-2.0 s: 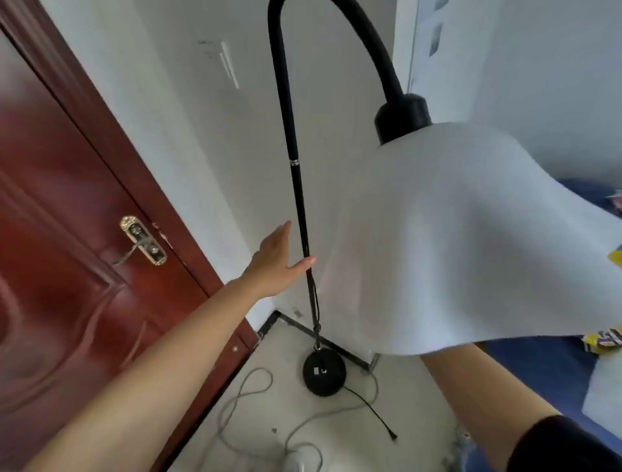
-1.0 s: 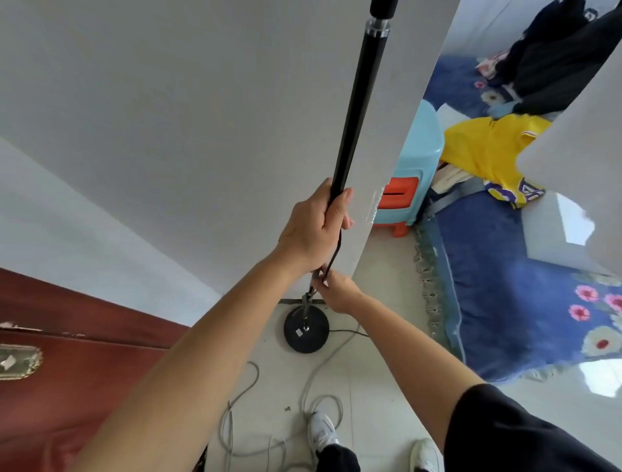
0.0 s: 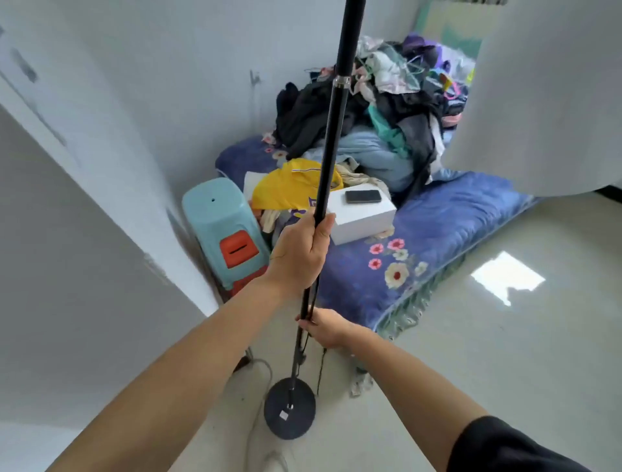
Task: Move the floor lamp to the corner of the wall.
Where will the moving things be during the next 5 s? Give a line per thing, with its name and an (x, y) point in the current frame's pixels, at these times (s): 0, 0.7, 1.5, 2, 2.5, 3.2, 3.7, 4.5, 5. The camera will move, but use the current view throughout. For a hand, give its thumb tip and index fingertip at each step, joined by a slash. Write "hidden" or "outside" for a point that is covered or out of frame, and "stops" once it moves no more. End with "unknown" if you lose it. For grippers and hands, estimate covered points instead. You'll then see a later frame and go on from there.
black floor lamp with white shade: (322, 204) outside outside outside outside outside outside outside outside
black lamp power cord: (324, 355) (482, 348) (562, 313) outside outside outside outside outside outside
left hand: (329, 213)/(324, 235) outside outside outside outside outside outside outside outside
right hand: (300, 322)/(299, 320) (581, 300)/(571, 302) outside outside outside outside outside outside outside

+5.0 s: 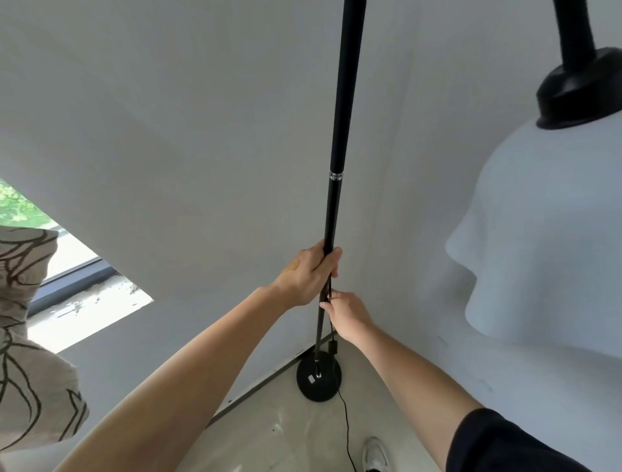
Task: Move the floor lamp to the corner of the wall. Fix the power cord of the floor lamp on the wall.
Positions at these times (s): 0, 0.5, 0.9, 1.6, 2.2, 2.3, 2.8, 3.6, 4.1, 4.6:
black floor lamp with white shade: (329, 238) (335, 266) (347, 270) (347, 282) (347, 288) (343, 281) stops
black lamp power cord: (334, 360) (330, 371) (341, 396) (335, 410) (349, 467) outside outside (428, 462) (435, 434) (462, 445)
left hand: (339, 247)/(333, 270) (338, 277)/(337, 290) (350, 284)/(349, 297) (361, 279)/(366, 284) (340, 322)/(335, 323) (349, 344)/(347, 360) (369, 356)/(381, 358) (387, 318)/(405, 329) (429, 413)/(425, 411) (442, 401)/(436, 398)
right hand: (322, 300)/(324, 300) (325, 317)/(327, 321) (333, 323)/(335, 324) (341, 335)/(342, 341) (361, 409)/(354, 416) (359, 412)/(351, 414) outside (409, 469)/outside (417, 462)/(432, 468) outside

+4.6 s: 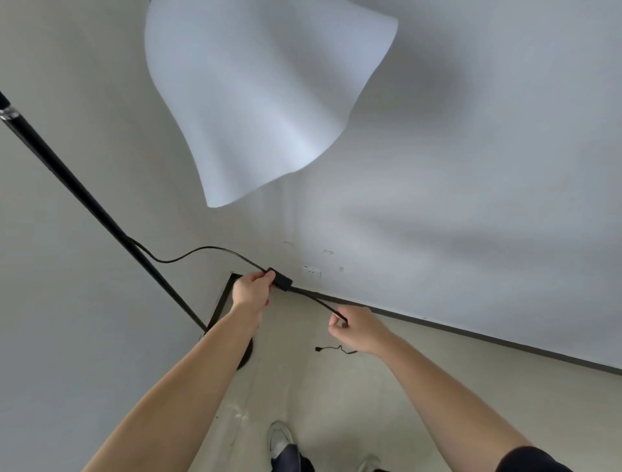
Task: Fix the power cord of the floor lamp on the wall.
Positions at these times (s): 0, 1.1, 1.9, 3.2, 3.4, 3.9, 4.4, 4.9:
black lamp power cord: (296, 290) (281, 290) (280, 285) (275, 274) (272, 266) (266, 263) (263, 262) (258, 259)
left hand: (273, 273)/(269, 274) (277, 283)/(281, 286) (295, 282)/(300, 283) (297, 270)/(301, 271) (290, 260)/(294, 260) (286, 254)/(288, 255) (284, 246)/(287, 248) (285, 243)/(286, 245)
right hand: (337, 326)/(337, 331) (348, 327)/(353, 339) (343, 306)/(341, 311) (309, 278)/(305, 279) (316, 276)/(313, 279) (307, 260)/(305, 262) (297, 247)/(296, 247) (294, 245)/(293, 244)

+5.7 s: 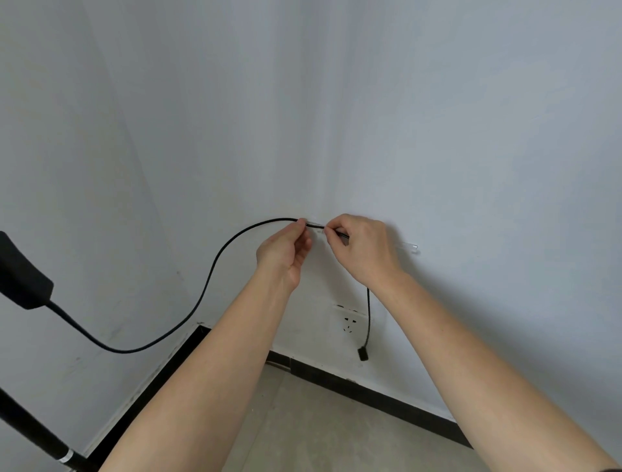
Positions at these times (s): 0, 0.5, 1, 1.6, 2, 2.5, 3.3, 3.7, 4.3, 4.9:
black lamp power cord: (238, 235) (240, 236) (251, 234) (263, 235) (284, 243) (290, 237) stops
left hand: (307, 224)/(305, 225) (305, 223)/(303, 229) (306, 223)/(304, 228) (304, 224)/(305, 229) (367, 247)/(372, 261) (371, 244)/(373, 249) (390, 250)/(394, 251) (394, 245)/(393, 249) (393, 248)/(395, 250) (394, 247)/(389, 252)
right hand: (329, 228)/(328, 230) (324, 244)/(321, 239) (347, 273)/(346, 275) (390, 273)/(386, 278) (393, 259)/(390, 268) (416, 273)/(415, 279) (420, 254)/(418, 258) (419, 255)/(415, 258) (416, 232)/(418, 235) (414, 268)/(416, 263)

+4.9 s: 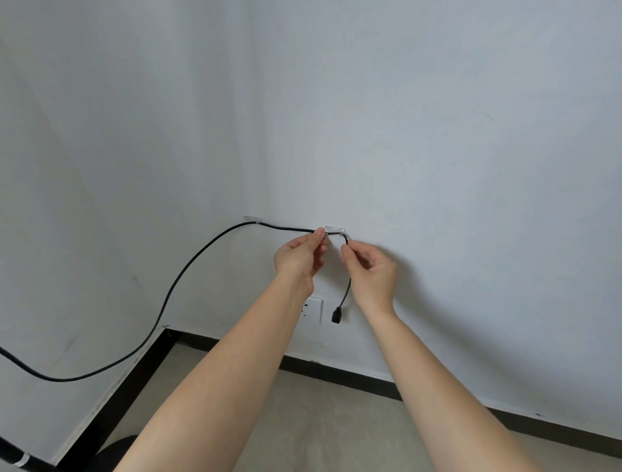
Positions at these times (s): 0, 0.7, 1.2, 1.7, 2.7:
left hand: (326, 232)/(322, 237) (351, 274)/(352, 270) (354, 276)/(357, 276) (362, 286)/(363, 288) (361, 282)/(365, 283)
right hand: (344, 249)/(345, 244) (356, 287)/(347, 293) (367, 309)/(363, 311) (366, 301)/(362, 312) (368, 303)/(366, 312)

